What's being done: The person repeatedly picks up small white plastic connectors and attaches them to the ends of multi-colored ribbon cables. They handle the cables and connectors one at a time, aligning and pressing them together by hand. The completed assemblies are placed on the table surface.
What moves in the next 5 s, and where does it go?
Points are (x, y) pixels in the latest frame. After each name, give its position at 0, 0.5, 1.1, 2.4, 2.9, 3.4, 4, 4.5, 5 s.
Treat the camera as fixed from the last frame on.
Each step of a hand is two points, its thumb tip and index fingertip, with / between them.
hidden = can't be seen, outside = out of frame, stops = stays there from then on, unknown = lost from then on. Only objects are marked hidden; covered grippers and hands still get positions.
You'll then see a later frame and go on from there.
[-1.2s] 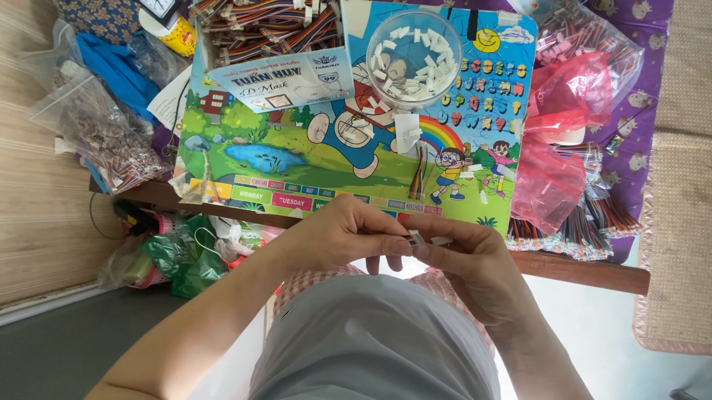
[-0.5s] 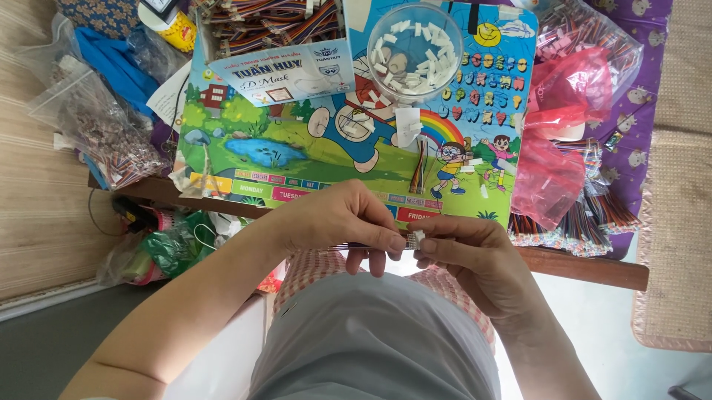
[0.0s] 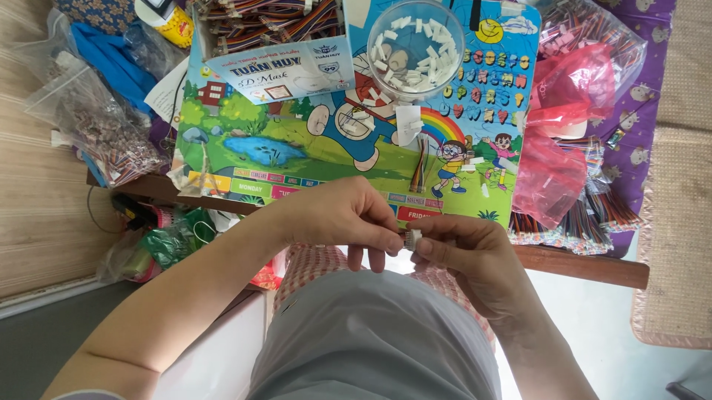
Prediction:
multi-colored ribbon cable: (378, 242) (393, 229) (394, 217) hidden hidden hidden hidden hidden hidden
small white plastic connector: (413, 239) (407, 231) (412, 221) hidden hidden hidden hidden hidden hidden
multi-colored ribbon cable: (419, 167) (419, 167) (419, 167) (414, 166) (423, 151) (410, 155) (414, 215) (399, 209) (388, 204)
left hand: (396, 249)/(404, 252) (398, 236)/(403, 246) (390, 219)/(385, 232) (396, 180)/(395, 179) (431, 177)/(437, 178) (435, 178)/(445, 177) (434, 201)/(448, 196) (430, 196)/(438, 196) (416, 196)/(425, 200)
right hand: (416, 248)/(411, 225) (400, 240)/(403, 223) (406, 230)/(408, 216) (419, 187)/(425, 189) (419, 188)/(412, 189) (419, 195)/(416, 203) (438, 165)/(420, 179) (439, 174)/(429, 179) (444, 201)/(437, 186)

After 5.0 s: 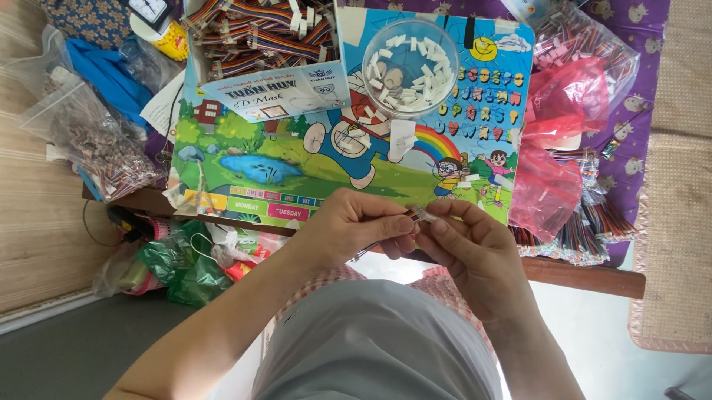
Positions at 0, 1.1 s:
multi-colored ribbon cable: (384, 236) (379, 260)
small white plastic connector: (426, 217) (424, 250)
left hand: (411, 226)/(420, 229) (407, 263)/(410, 270)
right hand: (440, 226)/(433, 210) (431, 255)/(423, 239)

